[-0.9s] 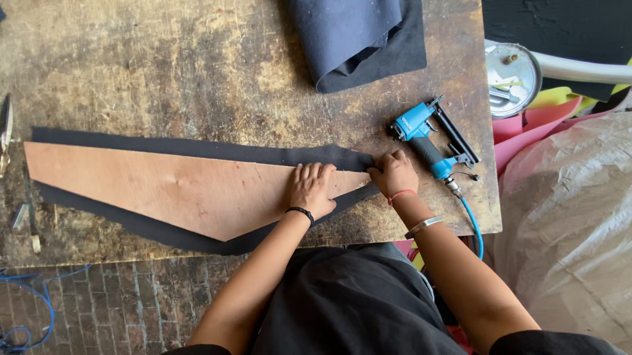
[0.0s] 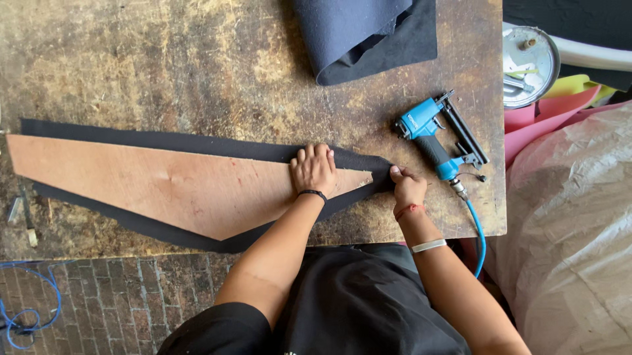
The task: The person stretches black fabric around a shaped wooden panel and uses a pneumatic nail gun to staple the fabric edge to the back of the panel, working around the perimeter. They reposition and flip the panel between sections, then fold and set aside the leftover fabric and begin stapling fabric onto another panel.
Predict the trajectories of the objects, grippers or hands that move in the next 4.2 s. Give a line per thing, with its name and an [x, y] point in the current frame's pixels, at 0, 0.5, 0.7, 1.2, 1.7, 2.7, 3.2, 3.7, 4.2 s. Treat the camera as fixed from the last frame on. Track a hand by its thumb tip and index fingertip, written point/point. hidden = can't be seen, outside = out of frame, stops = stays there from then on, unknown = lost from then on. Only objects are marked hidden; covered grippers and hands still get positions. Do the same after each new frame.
blue pneumatic staple gun: [438, 137] [438, 137] [438, 137] [438, 137] [438, 137] [438, 137] [438, 137] [447, 135] [431, 154]
left hand: [331, 151]/[325, 152] [334, 154]/[328, 153] [342, 155]/[331, 155] [362, 193]/[360, 168] [358, 186]/[356, 161] [352, 167]/[363, 147] [362, 169]/[366, 164] [368, 178]/[366, 163] [368, 182]/[369, 161]
right hand: [388, 156]/[386, 156] [366, 180]/[368, 178] [383, 169]/[383, 169] [389, 163]/[391, 164] [391, 158]/[389, 160] [352, 175]/[356, 172] [342, 198]/[348, 180] [412, 159]/[435, 131] [417, 174]/[442, 156]

